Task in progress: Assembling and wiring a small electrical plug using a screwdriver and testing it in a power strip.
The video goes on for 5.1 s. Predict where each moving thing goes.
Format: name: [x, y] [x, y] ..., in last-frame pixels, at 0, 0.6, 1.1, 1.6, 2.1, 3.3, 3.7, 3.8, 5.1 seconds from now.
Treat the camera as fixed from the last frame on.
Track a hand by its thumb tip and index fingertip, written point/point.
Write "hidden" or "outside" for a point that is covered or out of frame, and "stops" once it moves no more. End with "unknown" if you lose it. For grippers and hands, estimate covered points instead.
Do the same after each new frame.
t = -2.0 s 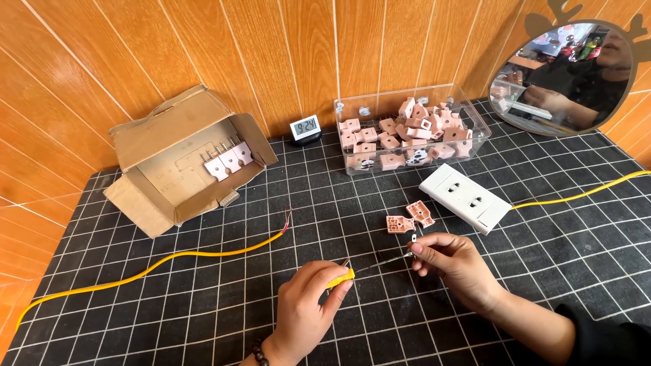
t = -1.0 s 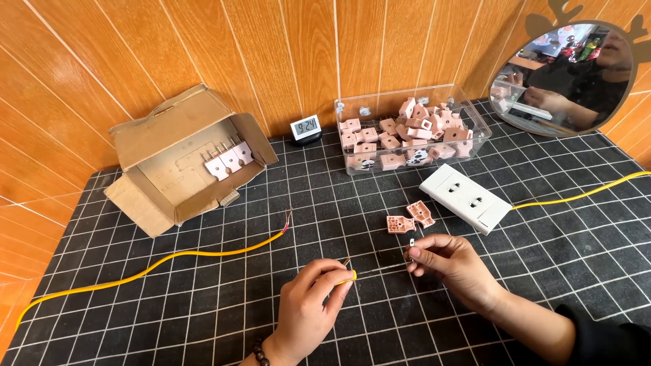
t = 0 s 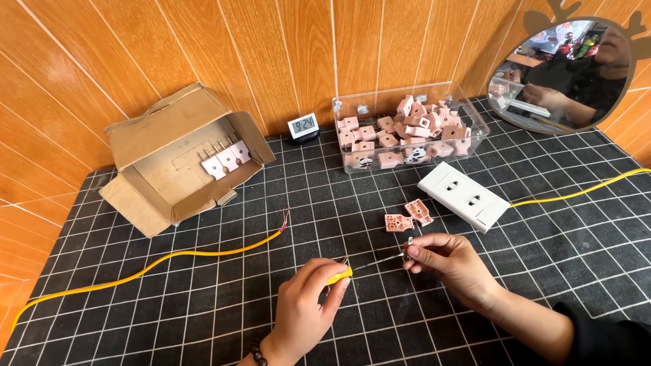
yellow-handled screwdriver: [345, 274] [346, 275] [348, 280] [347, 278] [349, 277] [347, 276] [347, 275] [348, 276] [329, 250]

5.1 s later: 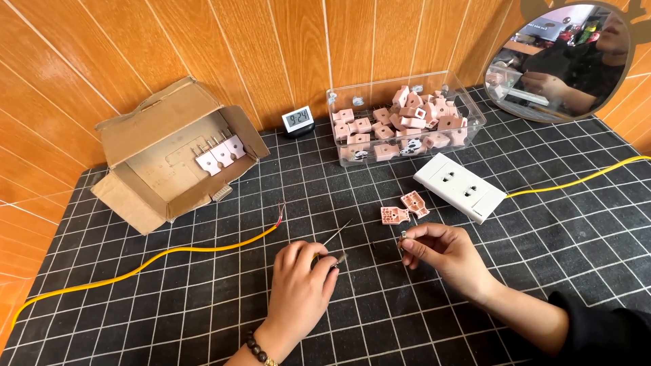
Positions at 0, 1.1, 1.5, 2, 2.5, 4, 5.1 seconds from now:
yellow-handled screwdriver: [323, 245] [324, 244] [314, 253] [315, 255] [321, 260] [344, 272] [341, 267]
metal plug prong: [403, 242] [387, 271] [381, 283] stops
metal plug prong: [340, 260] [344, 268] [376, 295] [397, 269] [399, 243] stops
left hand: [337, 270]/[334, 262] [340, 273]/[336, 265] [372, 305]/[369, 292] [332, 267]/[331, 244] [336, 267]/[327, 253] [335, 281]/[340, 253] [337, 270]/[345, 260]
right hand: [405, 246]/[402, 243] [393, 261]/[391, 258] [388, 297]/[375, 281] [405, 265]/[406, 264] [402, 247]/[402, 246] [409, 247]/[407, 238] [408, 250]/[406, 242]

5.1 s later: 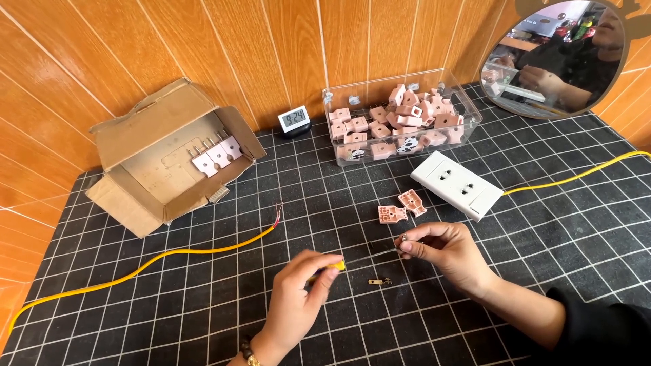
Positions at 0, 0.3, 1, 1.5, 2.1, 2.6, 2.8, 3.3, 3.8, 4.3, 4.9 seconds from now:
metal plug prong: [401, 242] [400, 243] [399, 243] [401, 238] [401, 240] [399, 251] [397, 258] [397, 259] [394, 265] [394, 265] [396, 253]
yellow cable with stripped end: [144, 264] [144, 264] [144, 264] [144, 264] [160, 271] [199, 293] [197, 293] [200, 292] stops
left hand: [334, 270]/[342, 260] [336, 273]/[342, 259] [324, 266]/[329, 254] [307, 247]/[299, 236] [268, 248]/[270, 230] [354, 289]/[364, 278] [348, 289]/[364, 280] [349, 289]/[366, 277] [347, 291]/[365, 280] [353, 296]/[369, 284] [338, 276]/[338, 257]
right hand: [405, 249]/[403, 241] [404, 250]/[401, 242] [404, 253]/[401, 241] [404, 241]/[403, 236] [404, 243]/[403, 238] [400, 253]/[397, 250] [399, 261]/[395, 262] [401, 259]/[396, 260] [397, 264]/[391, 264] [397, 265]/[390, 264] [399, 253]/[394, 254]

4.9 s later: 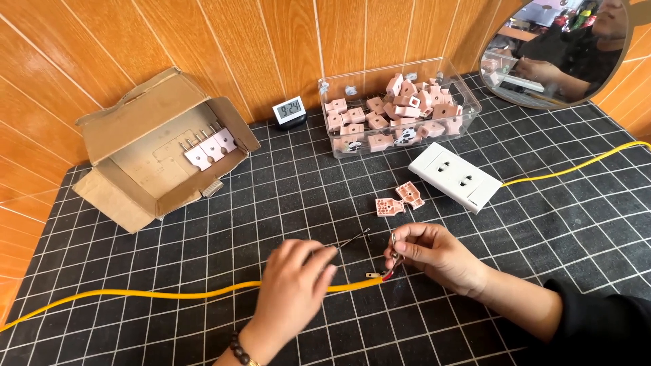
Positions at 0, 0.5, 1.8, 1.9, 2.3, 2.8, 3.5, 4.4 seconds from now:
yellow-handled screwdriver: [336, 249] [324, 252] [332, 269] [336, 268] [336, 264] [335, 266] [337, 267] [328, 288]
metal plug prong: [394, 247] [395, 239] [396, 239] [395, 239] [395, 238] [394, 238] [394, 238] [369, 207]
left hand: [335, 271]/[335, 252] [320, 256]/[321, 242] [328, 272]/[333, 265] [336, 277]/[339, 263] [331, 277]/[343, 266] [334, 276]/[334, 258] [335, 271]/[338, 257] [345, 277]/[336, 276]
right hand: [397, 247]/[392, 248] [401, 239]/[394, 237] [399, 238]/[396, 238] [401, 237]/[396, 234] [399, 238]/[394, 232] [398, 238]/[394, 237] [398, 237]/[393, 236] [377, 287]/[373, 275]

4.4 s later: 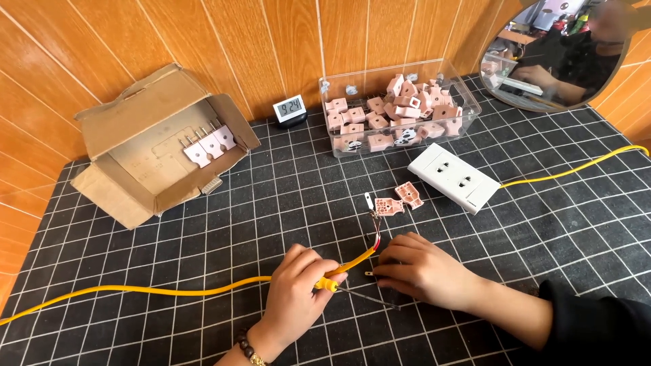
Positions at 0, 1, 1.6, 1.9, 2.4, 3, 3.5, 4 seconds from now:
yellow-handled screwdriver: [329, 285] [340, 295] [338, 292] [337, 290] [337, 291] [333, 284] [338, 292] [337, 289]
metal plug prong: [372, 272] [402, 229] [401, 231] [400, 233] stops
metal plug prong: [370, 205] [389, 226] [387, 226] [386, 227] [388, 228] [380, 229] stops
left hand: [346, 274]/[336, 273] [353, 287]/[345, 286] [351, 286]/[343, 283] [348, 286]/[342, 283] [348, 287]/[342, 281] [346, 289]/[338, 279] [348, 293]/[344, 285] [353, 292]/[346, 289]
right hand: [377, 284]/[373, 272] [406, 234]/[404, 232] [405, 235]/[404, 234] [403, 242]/[399, 231] [398, 241]/[388, 242] [397, 243]/[389, 243] [400, 239]/[393, 237] [400, 240]/[393, 235]

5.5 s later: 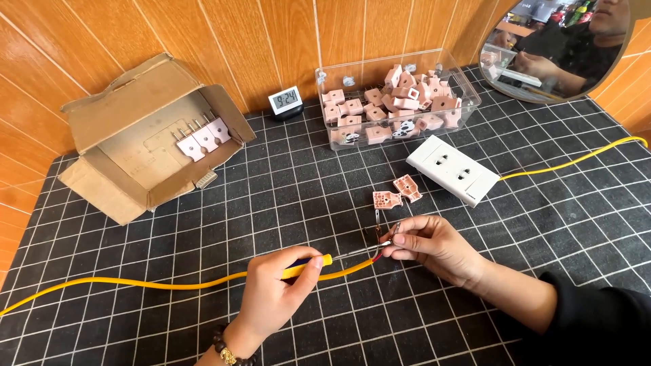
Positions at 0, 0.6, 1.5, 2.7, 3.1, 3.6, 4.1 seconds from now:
yellow-handled screwdriver: [322, 261] [324, 258] [326, 261] [300, 239] stops
metal plug prong: [393, 234] [390, 236] [390, 235] [388, 242] [394, 240] [373, 224] [381, 231]
left hand: [321, 262]/[326, 262] [323, 269]/[324, 243] [328, 272]/[331, 250] [303, 247]/[301, 229] [349, 280]/[347, 269] [347, 278]/[349, 265] [352, 283]/[354, 273]
right hand: [398, 241]/[396, 236] [396, 243]/[391, 240] [393, 243]/[388, 239] [389, 249]/[384, 246] [395, 246]/[389, 242] [384, 245]/[374, 207] [387, 233]/[378, 217]

